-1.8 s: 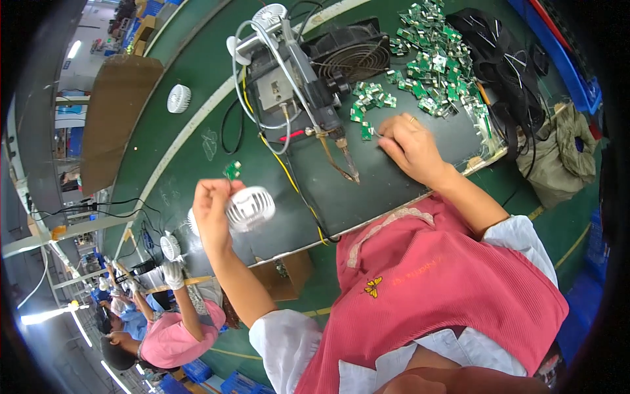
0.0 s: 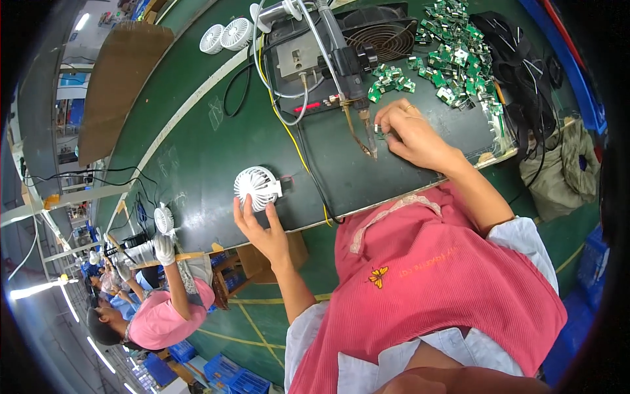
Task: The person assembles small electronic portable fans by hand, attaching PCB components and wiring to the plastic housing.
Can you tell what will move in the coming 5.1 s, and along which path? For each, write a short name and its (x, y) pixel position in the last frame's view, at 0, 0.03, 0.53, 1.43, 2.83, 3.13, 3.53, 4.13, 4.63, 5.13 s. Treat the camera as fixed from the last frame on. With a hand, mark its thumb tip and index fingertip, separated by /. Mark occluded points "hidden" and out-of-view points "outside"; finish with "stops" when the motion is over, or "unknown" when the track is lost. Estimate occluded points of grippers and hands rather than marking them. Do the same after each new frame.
white fan head: (256, 187) (257, 188) (261, 181) (275, 209) (368, 242) (373, 230) (376, 225) (378, 222) (379, 220) (380, 217)
small green circuit board: (380, 131) (379, 131) (391, 133) (393, 139) (386, 193) (388, 177) (387, 173) stops
left hand: (268, 205)/(247, 196) (270, 206)/(249, 196) (275, 179)/(266, 167) (270, 167)/(269, 170) (372, 197)/(367, 197) (370, 193)/(366, 195) (367, 183)/(362, 187) (366, 181)/(362, 184) (367, 179)/(362, 184) (367, 175)/(360, 181)
right hand: (394, 132)/(393, 127) (393, 134)/(392, 129) (400, 141)/(405, 131) (403, 143)/(410, 135) (400, 213)/(407, 205) (401, 194)/(410, 186) (398, 187)/(408, 180) stops

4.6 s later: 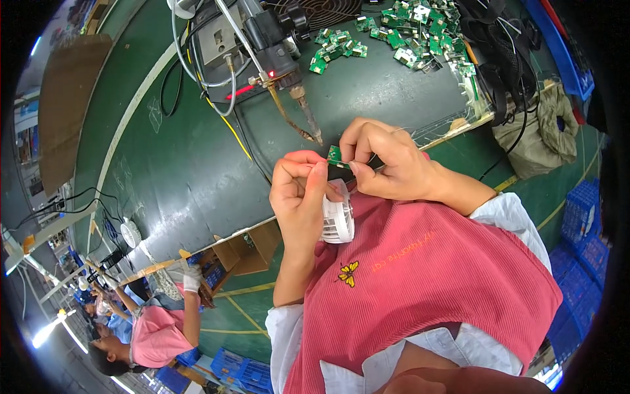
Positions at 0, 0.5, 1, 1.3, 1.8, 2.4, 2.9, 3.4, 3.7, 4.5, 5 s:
white fan head: (337, 213) (338, 210) (337, 207) (336, 205) (335, 202) (335, 205) (335, 202) (339, 206) (336, 209) (318, 210) (319, 210)
small green circuit board: (336, 156) (336, 154) (333, 146) (330, 144) (330, 142) (331, 145) (338, 143) (339, 145) (336, 149) stops
left hand: (317, 165)/(313, 172) (317, 161)/(310, 169) (314, 154)/(308, 160) (310, 150)/(306, 158) (308, 150)/(304, 159) (314, 153)/(306, 161) (307, 173)/(309, 161) (298, 177)/(306, 171) (297, 175)/(301, 176) (317, 160)/(318, 159) (315, 155)/(313, 157)
right hand: (355, 170)/(368, 162) (353, 167)/(366, 157) (352, 159)/(362, 150) (347, 154)/(359, 145) (345, 153)/(359, 145) (349, 157)/(359, 148) (352, 153)/(366, 144) (352, 155)/(364, 147) (352, 157)/(363, 150) stops

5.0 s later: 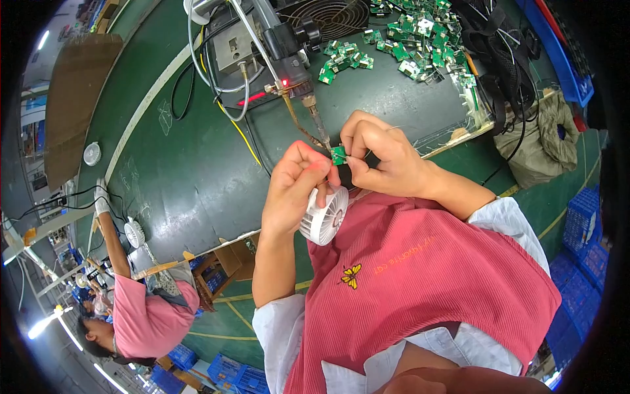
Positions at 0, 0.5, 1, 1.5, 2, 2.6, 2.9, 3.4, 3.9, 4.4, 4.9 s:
white fan head: (325, 214) (326, 212) (328, 212) (328, 212) (329, 212) (329, 211) (329, 213) (317, 226) (164, 149) outside outside
small green circuit board: (339, 155) (336, 152) (337, 152) (337, 153) (336, 151) (338, 152) (339, 156) (320, 170) (140, 126) hidden hidden
small bunch of green circuit boards: (345, 59) (345, 59) (345, 59) (345, 59) (345, 59) (345, 59) (345, 59) (345, 59) (345, 59) (335, 67) (346, 108)
left hand: (322, 161)/(320, 163) (321, 157)/(318, 161) (321, 158)/(317, 162) (323, 160)/(317, 163) (321, 157)/(317, 161) (324, 157)/(319, 160) (324, 161)/(319, 165) (302, 184)/(296, 185) (133, 139)/(134, 143) (150, 95)/(140, 100) (144, 200)/(132, 213)
right hand: (353, 163)/(364, 155) (350, 160)/(361, 152) (349, 161)/(360, 153) (351, 163)/(360, 155) (346, 160)/(359, 154) (349, 162)/(362, 157) (351, 165)/(364, 160) (352, 166)/(360, 159) (351, 90)/(363, 86) (339, 80)/(345, 73) (370, 94)/(376, 92)

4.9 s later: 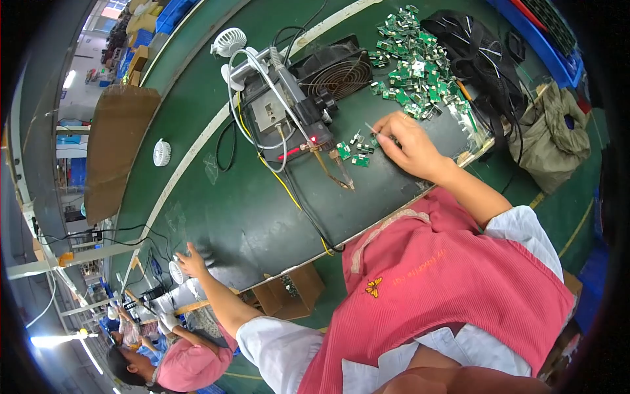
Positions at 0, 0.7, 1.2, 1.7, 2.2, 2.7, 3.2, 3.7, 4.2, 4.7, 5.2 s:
white fan head: (178, 271) (175, 272) (177, 270) (218, 258) (236, 256) (240, 251) (308, 251) (356, 236) (364, 236) (363, 231) (362, 225)
small green circuit board: hidden hidden hidden hidden (383, 150) (380, 164) (371, 173) (368, 182) (372, 205) (366, 190) (361, 189)
left hand: (188, 242)/(176, 253) (198, 245)/(181, 257) (192, 257)/(180, 263) (237, 246)/(217, 241) (272, 215)/(260, 211) (267, 211)/(265, 211) (292, 234)/(290, 235) (351, 214)/(348, 215) (365, 210)/(363, 213) (354, 202)/(354, 206) (351, 201)/(348, 205)
right hand: (383, 139)/(387, 136) (374, 129)/(376, 127) (400, 112)/(403, 108) (396, 124)/(405, 121) (393, 146)/(398, 152) (387, 166)/(393, 164) (382, 182)/(388, 178) (379, 193)/(388, 186) (384, 213)/(392, 204) (379, 200)/(385, 192) (372, 201)/(378, 192)

